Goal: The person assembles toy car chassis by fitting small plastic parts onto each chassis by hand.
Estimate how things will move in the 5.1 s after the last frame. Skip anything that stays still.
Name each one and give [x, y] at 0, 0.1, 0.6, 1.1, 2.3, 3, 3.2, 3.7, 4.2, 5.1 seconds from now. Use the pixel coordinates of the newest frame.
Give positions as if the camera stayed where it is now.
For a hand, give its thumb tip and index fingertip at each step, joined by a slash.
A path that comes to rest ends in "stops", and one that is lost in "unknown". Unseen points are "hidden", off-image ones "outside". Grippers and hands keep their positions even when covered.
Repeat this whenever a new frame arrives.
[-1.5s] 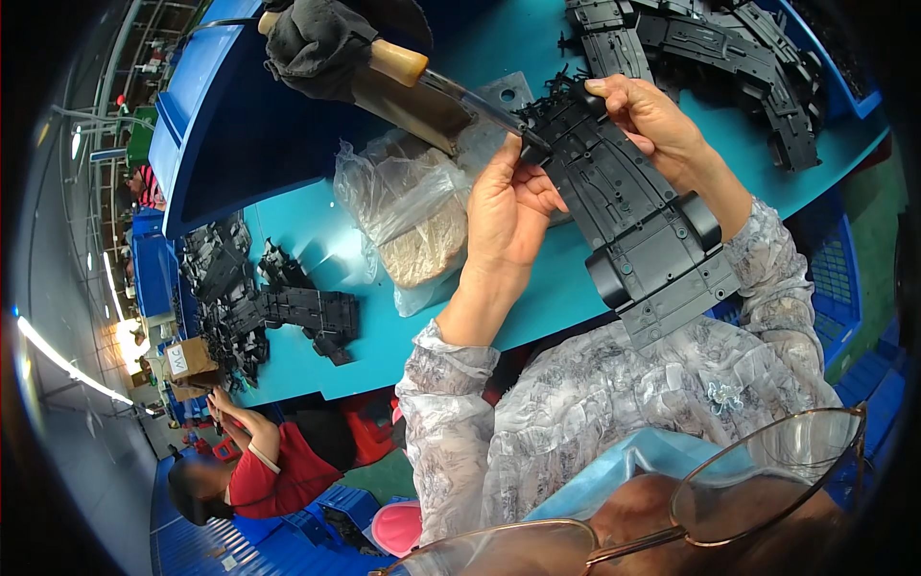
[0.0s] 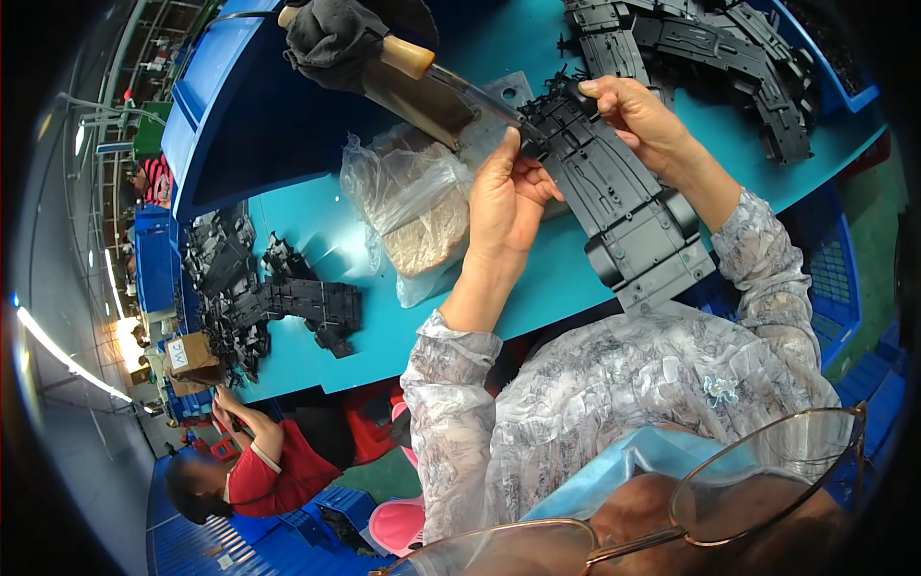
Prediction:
black plastic toy car chassis: [612, 194] [612, 198] [616, 207] [608, 232] [528, 301] [538, 289] [537, 288] [540, 290] [475, 320] [283, 298]
left hand: [504, 129]/[534, 138] [506, 131]/[536, 140] [514, 140]/[545, 146] [517, 164]/[548, 172] [462, 246]/[488, 237] [473, 241]/[498, 233] [473, 239]/[497, 232] [478, 243]/[500, 233] [403, 277]/[416, 264] [346, 274]/[323, 258]
right hand: [593, 85]/[586, 93] [592, 87]/[592, 97] [594, 92]/[601, 103] [596, 112]/[600, 125] [561, 239]/[560, 251] [554, 237]/[554, 253] [554, 237]/[554, 254] [557, 237]/[550, 253] [566, 214]/[559, 243] [560, 202]/[558, 226]

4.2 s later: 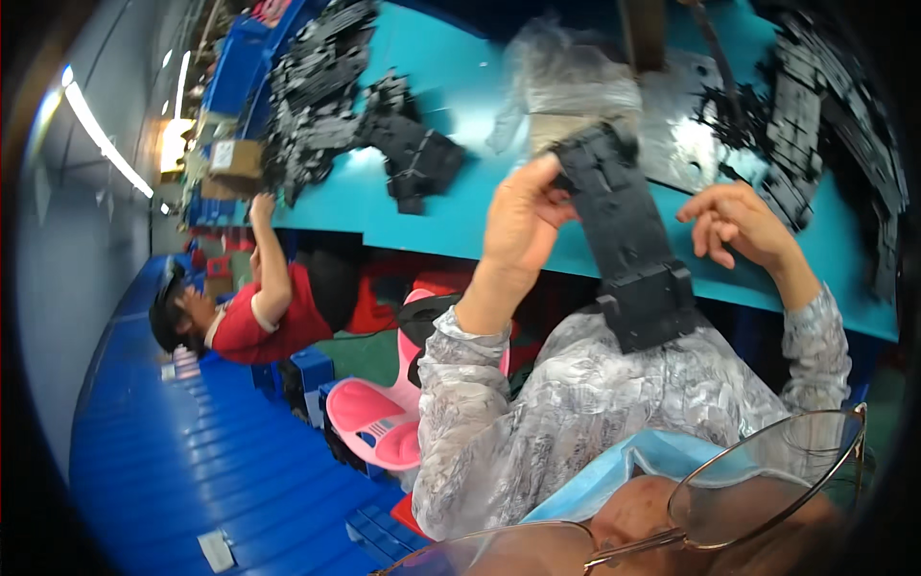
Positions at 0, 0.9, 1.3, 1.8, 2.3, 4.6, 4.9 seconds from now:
black plastic toy car chassis: [623, 235] [373, 131] [342, 150] [372, 140] stops
black plastic toy car chassis: [866, 155] [866, 155] [866, 155] [866, 155] [868, 154] [695, 264] [691, 272]
black plastic toy car chassis: [414, 148] [378, 152] [339, 168] hidden hidden hidden hidden
small black plastic crossbar part: [733, 176] [733, 176] [733, 176] [733, 176] [733, 176] [722, 198] [717, 205]
left hand: [539, 161]/[557, 157] [449, 141]/[434, 114] [379, 135]/[374, 119] [532, 178]/[542, 167] [633, 227]/[649, 220] [698, 216]/[696, 192] [702, 218]/[702, 196]
right hand: [713, 198]/[690, 220] [708, 186]/[691, 206] [706, 186]/[691, 203] [762, 208]/[764, 190] unknown

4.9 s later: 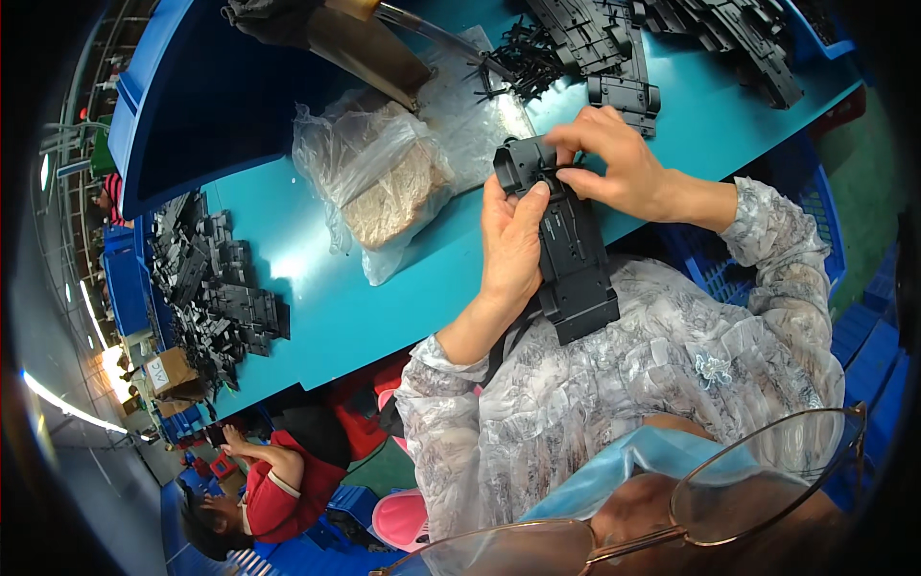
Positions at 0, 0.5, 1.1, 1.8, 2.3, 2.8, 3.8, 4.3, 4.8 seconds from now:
left hand: [545, 183]/[534, 162] [559, 186]/[546, 157] [569, 191]/[548, 156] [571, 193]/[550, 158] [571, 198]/[550, 159] [576, 198]/[560, 161] [560, 197]/[560, 179] [562, 199]/[559, 176] [543, 183]/[549, 180]
right hand: [574, 176]/[566, 161] [582, 151]/[569, 135] [586, 161]/[568, 141] [576, 158]/[564, 149] [565, 175]/[564, 156] [564, 168]/[572, 155] [574, 172]/[586, 155] [573, 180]/[570, 156] [574, 185]/[560, 168]

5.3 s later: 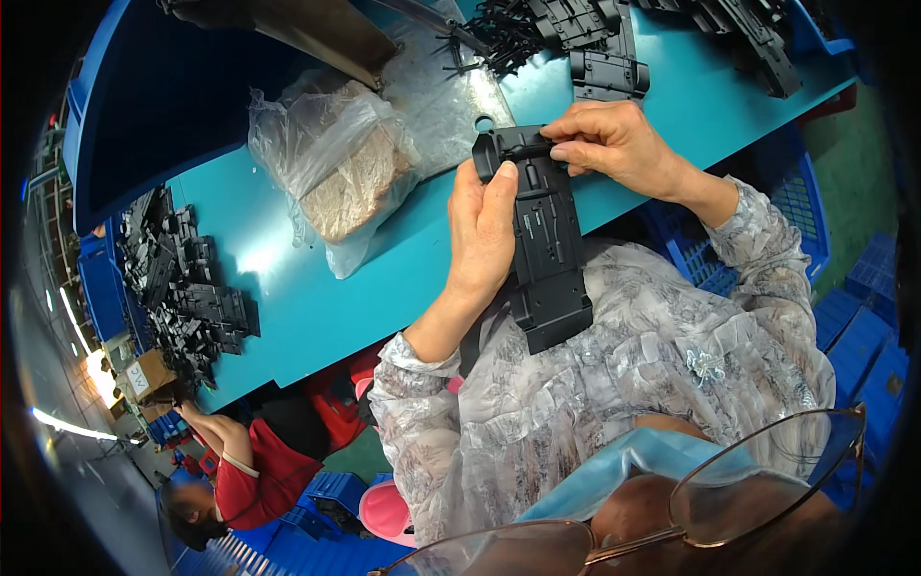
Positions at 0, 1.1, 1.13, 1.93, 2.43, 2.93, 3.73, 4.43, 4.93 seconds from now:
black plastic toy car chassis: [540, 238] [540, 244] [539, 243] [551, 233] [579, 192] [564, 174] stops
left hand: [509, 166]/[517, 171] [510, 168]/[521, 168] [511, 169]/[521, 169] [524, 141]/[521, 136] [518, 128]/[495, 98] [467, 111]/[492, 125] [431, 106]/[466, 106] unknown
right hand: [563, 150]/[549, 135] [564, 166]/[549, 138] [564, 168]/[549, 140] [549, 180]/[538, 124] [568, 95]/[546, 101] [550, 78]/[539, 96] [528, 53]/[544, 80] stops

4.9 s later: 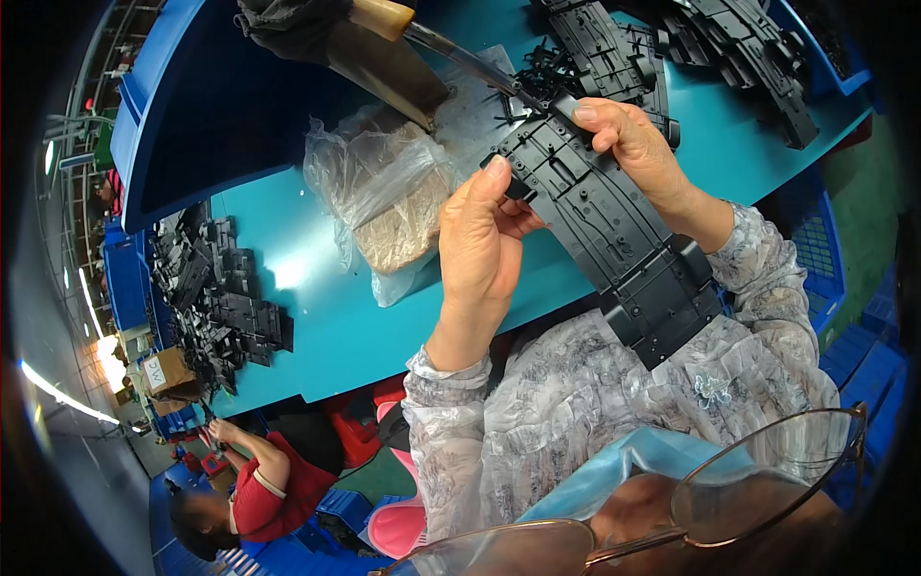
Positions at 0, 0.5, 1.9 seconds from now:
right hand: [581, 118]/[588, 143] [587, 116]/[577, 140] [575, 103]/[565, 123]

